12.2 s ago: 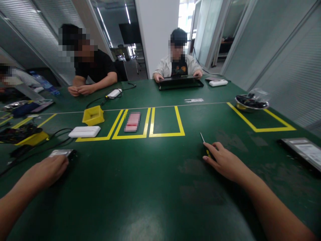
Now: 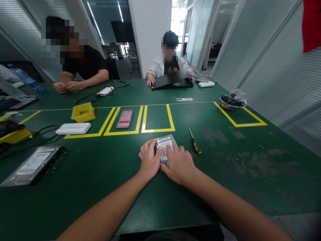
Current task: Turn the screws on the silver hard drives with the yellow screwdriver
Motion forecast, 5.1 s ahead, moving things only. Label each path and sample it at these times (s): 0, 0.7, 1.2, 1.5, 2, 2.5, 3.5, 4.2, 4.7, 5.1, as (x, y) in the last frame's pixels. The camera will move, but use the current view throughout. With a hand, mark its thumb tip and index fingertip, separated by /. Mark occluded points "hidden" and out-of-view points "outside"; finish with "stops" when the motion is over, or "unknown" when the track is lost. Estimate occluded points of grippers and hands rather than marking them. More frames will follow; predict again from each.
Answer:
silver hard drive with white label: (166, 149) (159, 157) (158, 159) (158, 159) (161, 158) stops
left hand: (159, 147)/(158, 141) (157, 148)/(158, 139) (154, 149)/(155, 140) (159, 153)/(163, 143) stops
right hand: (159, 162)/(167, 146) (158, 176)/(159, 155) (157, 179)/(158, 158) (161, 178)/(160, 159) (239, 141)/(241, 140) (255, 143)/(258, 145) (259, 145)/(261, 149) (261, 145)/(263, 149) (264, 145)/(263, 145) (248, 137)/(247, 138)

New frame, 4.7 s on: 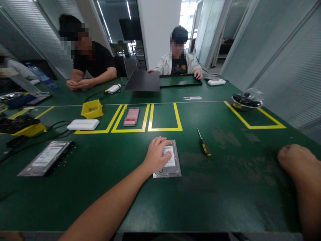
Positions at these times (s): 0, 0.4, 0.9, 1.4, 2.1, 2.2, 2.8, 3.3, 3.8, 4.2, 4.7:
tiny silver screw: hidden hidden hidden hidden (174, 153) (174, 153) (168, 151) (158, 142) (157, 141) hidden hidden
left hand: (169, 152)/(172, 143) (172, 151)/(172, 143) (173, 148)/(173, 143) (169, 147)/(173, 140) (174, 155)/(175, 153) (173, 155)/(175, 153) (167, 152)/(167, 153) (157, 142)/(157, 144) (157, 140)/(156, 141) (155, 140)/(155, 142) (149, 136)/(149, 134)
right hand: (283, 150)/(281, 150) (265, 141)/(264, 142) (187, 143)/(187, 148) (174, 148)/(173, 152) (176, 150)/(175, 155) (176, 151)/(175, 155) (174, 157)/(170, 156) (166, 182)/(161, 161) stops

